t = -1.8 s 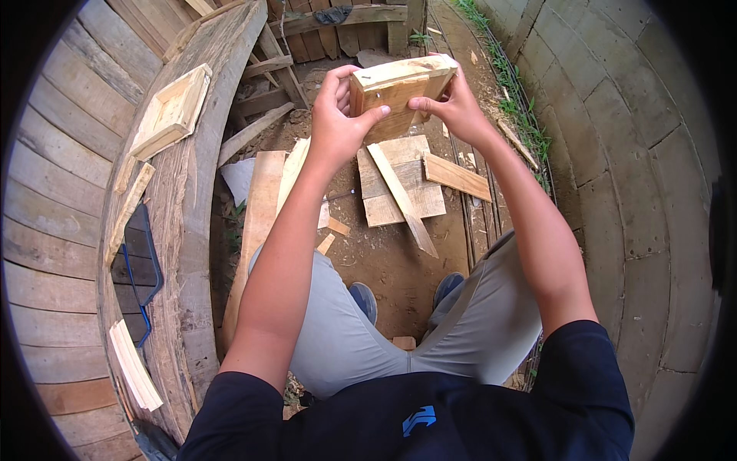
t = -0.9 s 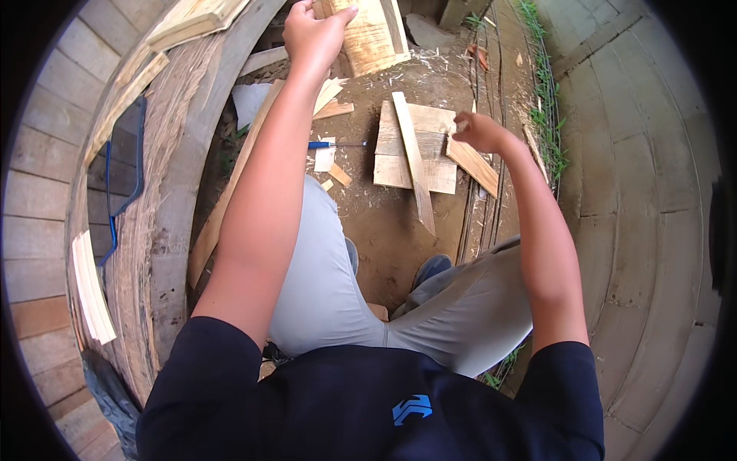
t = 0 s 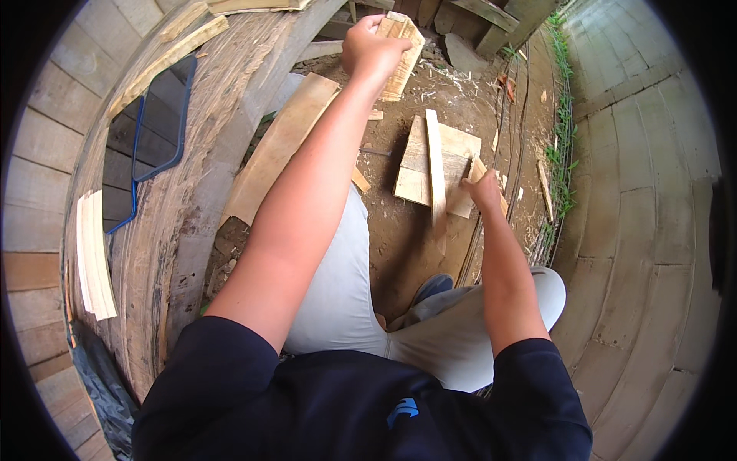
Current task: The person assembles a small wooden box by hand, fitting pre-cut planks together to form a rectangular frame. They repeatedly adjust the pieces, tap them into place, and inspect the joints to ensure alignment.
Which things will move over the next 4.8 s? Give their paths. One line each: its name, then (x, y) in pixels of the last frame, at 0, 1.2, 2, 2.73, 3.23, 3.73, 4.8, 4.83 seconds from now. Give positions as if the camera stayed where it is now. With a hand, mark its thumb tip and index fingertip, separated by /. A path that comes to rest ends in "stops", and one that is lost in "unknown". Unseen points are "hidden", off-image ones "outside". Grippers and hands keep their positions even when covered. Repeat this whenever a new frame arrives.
partly assembled wooden box: (400, 55) (421, 43) (451, 75) (462, 83) (461, 85) (458, 89) (459, 77) (460, 77)
thin wide wooden plank: (489, 188) (595, 101) (495, 154) (484, 152) (487, 157) (481, 166) (531, 163) (532, 163)
left hand: (406, 46)/(385, 26) (399, 12)/outside (433, 40)/(432, 28) (450, 44)/(447, 32) (449, 46)/(448, 36) (445, 49)/(446, 46) (441, 35)/(438, 24) (441, 35)/(437, 23)
right hand: (464, 181)/(486, 175) (653, 142)/(664, 144) (545, 97)/(543, 86) (536, 93)/(536, 82) (538, 97)/(536, 86) (529, 100)/(526, 91) (592, 115)/(583, 87) (593, 115)/(584, 87)

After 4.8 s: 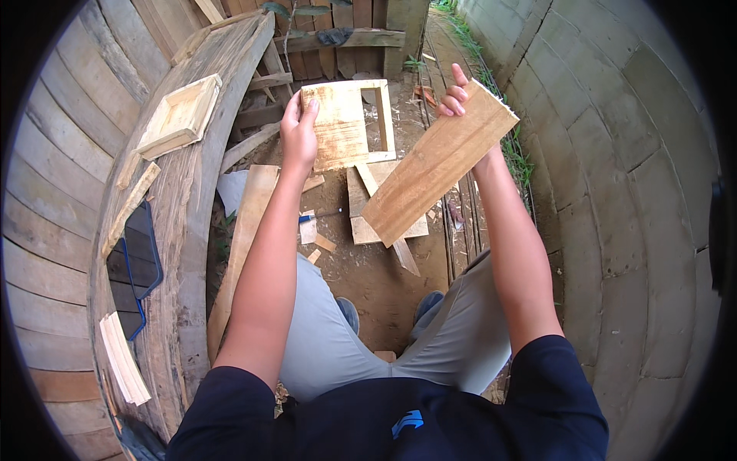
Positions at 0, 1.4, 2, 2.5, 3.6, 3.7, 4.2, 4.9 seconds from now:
partly assembled wooden box: (348, 124) (390, 100) (379, 145) (372, 151) (362, 130) stops
thin wide wooden plank: (440, 163) (448, 140) (424, 189) (421, 201) (413, 176) stops
left hand: (314, 100)/(311, 89) (390, 140)/(395, 111) (359, 118)/(354, 106) (351, 124)/(353, 126) (330, 105)/(329, 93) stops
right hand: (476, 84)/(453, 66) (474, 91)/(465, 80) (449, 107)/(441, 99) (431, 116)/(426, 105) (418, 107)/(426, 80) (417, 108)/(425, 81) (418, 101)/(422, 87) (416, 99)/(418, 94)

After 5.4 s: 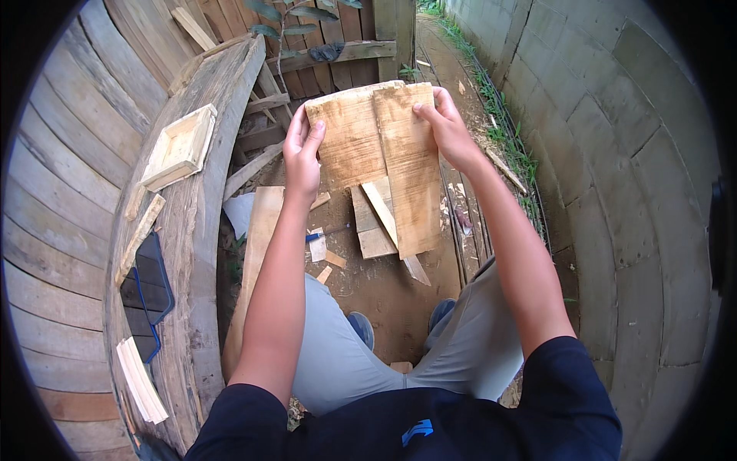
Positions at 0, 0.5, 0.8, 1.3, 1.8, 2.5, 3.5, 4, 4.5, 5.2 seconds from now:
partly assembled wooden box: (355, 136) (348, 152) (350, 179) (351, 184) (353, 189) (363, 193) (366, 190) (369, 185) stops
thin wide wooden plank: (410, 168) (408, 167) (405, 178) (399, 175) (402, 182) (415, 185) (417, 177) (409, 163) stops
left hand: (320, 121)/(313, 102) (307, 128)/(310, 121) (345, 164)/(326, 154) (368, 174)/(340, 153) (373, 170)/(348, 155) (375, 162)/(356, 162) (377, 174)/(354, 160) (374, 168)/(356, 155) (374, 168)/(354, 154) (379, 155)/(358, 153)
right hand: (415, 102)/(416, 93) (399, 117)/(403, 102) (386, 136)/(388, 119) (385, 144)/(389, 123) (386, 144)/(390, 124) (390, 145)/(388, 125) (391, 141)/(392, 125) (389, 128)/(387, 100) stops

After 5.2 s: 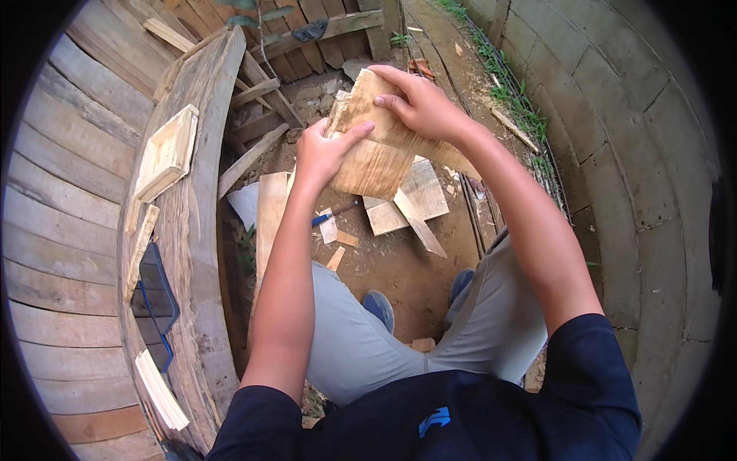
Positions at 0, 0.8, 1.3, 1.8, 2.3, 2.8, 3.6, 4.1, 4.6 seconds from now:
partly assembled wooden box: (371, 156) (356, 151) (304, 99) (346, 126) (355, 126) (381, 189) (385, 197) (398, 186) (389, 167)
thin wide wooden plank: (409, 129) (404, 112) (355, 54) (384, 94) (380, 124) (416, 170) (415, 172) (410, 154) (429, 139)
narrow pointed wooden stick: (410, 212) (410, 212) (410, 212) (394, 199) (460, 195) (500, 172) (420, 145) (424, 134) (449, 115)
left hand: (371, 127)/(351, 127) (343, 116)/(336, 124) (295, 64)/(279, 77) (343, 100)/(327, 102) (359, 142)/(336, 142) (384, 213)/(382, 207) (385, 200)/(358, 178) (378, 186)/(365, 175) (366, 170)/(355, 161)
right hand: (379, 97)/(372, 67) (416, 57)/(423, 22) (494, 159)/(488, 153) (415, 241)/(419, 213) (511, 237)/(505, 221) (506, 225)/(512, 220) (428, 182)/(442, 171) (427, 166)/(430, 155) (436, 137)/(440, 132)

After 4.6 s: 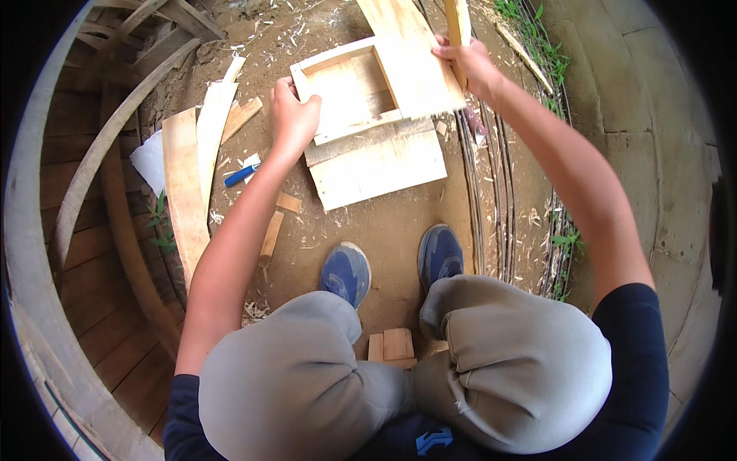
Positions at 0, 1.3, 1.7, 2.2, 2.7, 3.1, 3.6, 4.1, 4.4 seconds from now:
partly assembled wooden box: (347, 91) (355, 95) (355, 98) (353, 96) (366, 94) stops
thin wide wooden plank: (415, 52) (397, 63) (399, 62) (401, 72) (393, 64) stops
narrow pointed wooden stick: (458, 23) (432, 44) (438, 42) (437, 99) (446, 92) (453, 86) (436, 76) (432, 64) (428, 62)
left hand: (309, 98)/(290, 84) (352, 104)/(299, 79) (325, 110)/(301, 81) (325, 113)/(302, 82) (387, 133)/(387, 104) (384, 132)/(386, 114) (385, 130)/(386, 112) (396, 139)/(393, 115) (378, 114)/(373, 86)
right hand: (429, 52)/(432, 43) (412, 71)/(417, 63) (413, 70)/(420, 61) (410, 67)/(409, 56) (421, 79)/(425, 83) (421, 95)/(422, 96) (419, 105)/(423, 105) (419, 107)/(424, 95) (420, 110)/(423, 94)

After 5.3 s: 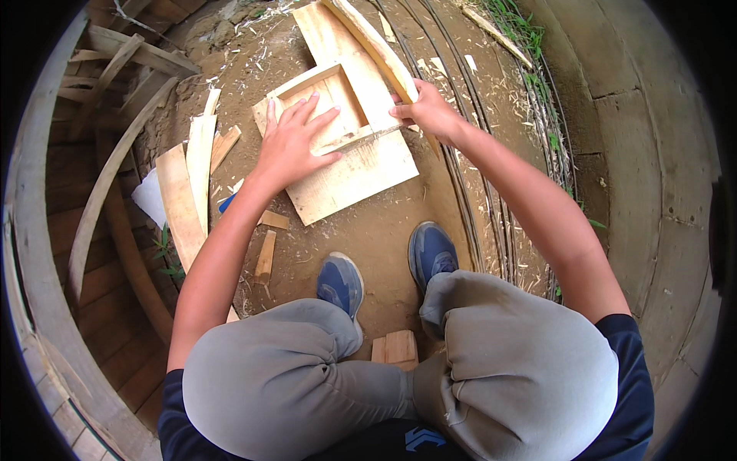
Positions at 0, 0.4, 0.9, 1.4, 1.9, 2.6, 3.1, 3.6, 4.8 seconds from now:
narrow pointed wooden stick: (385, 55) (386, 56) (384, 54) (367, 56) (368, 55) (359, 48) (361, 54) (382, 60) (419, 100)
left hand: (337, 157)/(337, 109) (330, 155)/(336, 115) (331, 157)/(338, 122) (334, 157)/(344, 127) (333, 153)/(288, 77) (340, 154)/(297, 80) (340, 154)/(298, 80) (337, 151)/(299, 76) (350, 144)/(277, 84)
right hand: (391, 112)/(393, 97) (391, 112)/(393, 94) (391, 112)/(393, 92) (390, 110)/(390, 84) (392, 110)/(395, 87) (392, 108)/(393, 85) (394, 108)/(394, 86) (437, 128)/(444, 100) (466, 144)/(480, 142)

